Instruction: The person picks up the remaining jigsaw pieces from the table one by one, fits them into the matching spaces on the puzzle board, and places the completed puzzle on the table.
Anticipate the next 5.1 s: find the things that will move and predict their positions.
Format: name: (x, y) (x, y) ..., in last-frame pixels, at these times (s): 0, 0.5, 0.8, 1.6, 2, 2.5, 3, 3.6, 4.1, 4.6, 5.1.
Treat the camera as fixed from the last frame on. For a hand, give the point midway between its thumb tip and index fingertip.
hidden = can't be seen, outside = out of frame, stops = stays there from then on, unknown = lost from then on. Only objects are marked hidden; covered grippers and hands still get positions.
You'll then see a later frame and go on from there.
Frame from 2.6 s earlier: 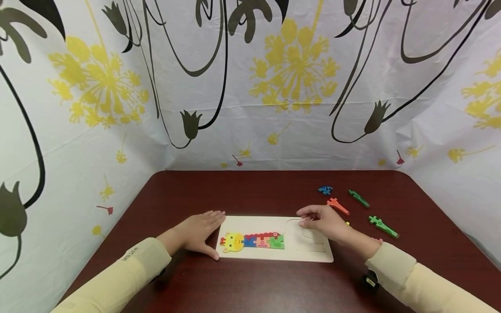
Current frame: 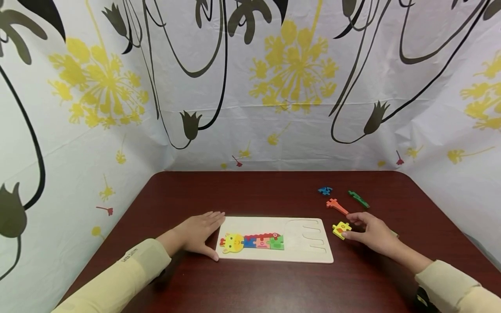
yellow square jigsaw piece: (342, 230) (342, 229) (342, 229) (344, 231) (344, 230) (344, 230) (344, 229) (343, 223) (337, 221) (326, 224) (317, 227)
right hand: (348, 226) (349, 230) (348, 230) (348, 232) (347, 232) (348, 231) (348, 230) (347, 223) (341, 221) (330, 223) (322, 226)

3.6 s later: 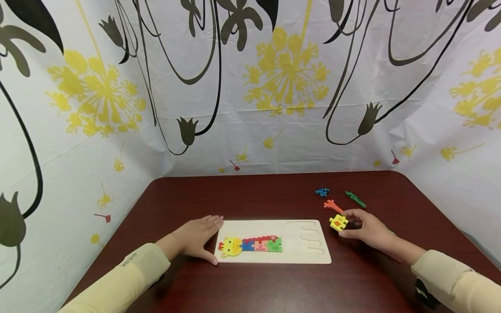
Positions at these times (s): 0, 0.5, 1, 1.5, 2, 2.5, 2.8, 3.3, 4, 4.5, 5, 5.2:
yellow square jigsaw piece: (338, 223) (332, 221) (322, 224) (313, 228) (307, 230) (301, 233) (298, 235) (292, 238) (289, 240) stops
right hand: (344, 223) (338, 221) (327, 224) (319, 227) (313, 230) (307, 234) (304, 236) (298, 239) (294, 241) stops

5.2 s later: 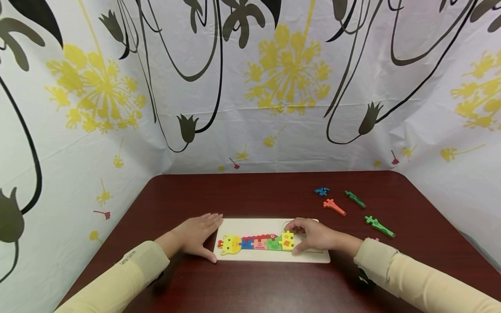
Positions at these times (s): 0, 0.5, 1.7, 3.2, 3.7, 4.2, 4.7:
right hand: (291, 241) (291, 241) (290, 242) (290, 241) (294, 234) (298, 224) (303, 211)

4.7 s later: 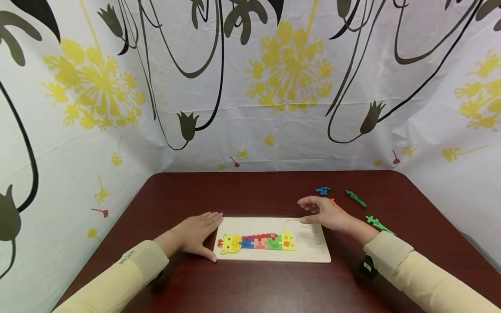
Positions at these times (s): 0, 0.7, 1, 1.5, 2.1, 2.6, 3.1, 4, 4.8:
right hand: (304, 210) (323, 186) (328, 182) (330, 182) (329, 186) (328, 189) stops

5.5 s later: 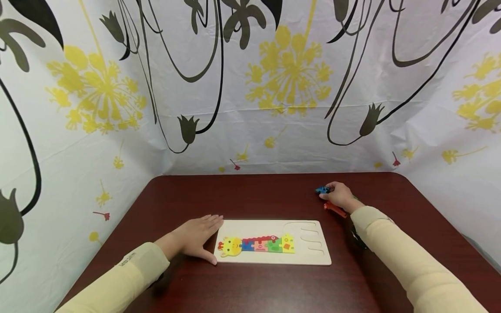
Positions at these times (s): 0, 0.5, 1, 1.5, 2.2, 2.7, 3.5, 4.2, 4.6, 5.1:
blue curved jigsaw piece: (323, 190) (321, 186) (318, 186) (314, 189) (310, 193) (306, 198) (297, 207) (290, 218) (289, 221) (288, 226)
right hand: (329, 191) (327, 187) (323, 187) (319, 189) (315, 193) (312, 198) (302, 208) (295, 218) (294, 222) (293, 227)

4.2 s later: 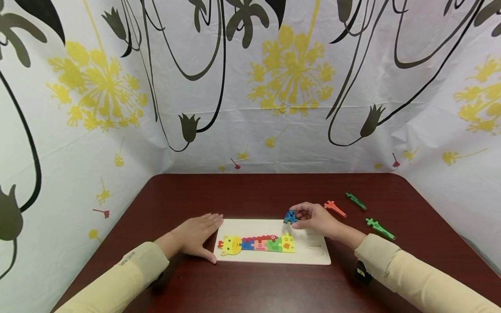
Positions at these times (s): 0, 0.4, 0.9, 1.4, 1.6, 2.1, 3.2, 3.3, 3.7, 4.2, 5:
blue curved jigsaw piece: (290, 217) (289, 221) (288, 226) stops
right hand: (295, 218) (295, 221) (294, 226) (293, 228) (293, 228) (293, 229) (292, 230) (292, 230) (292, 230) (291, 230) (293, 225)

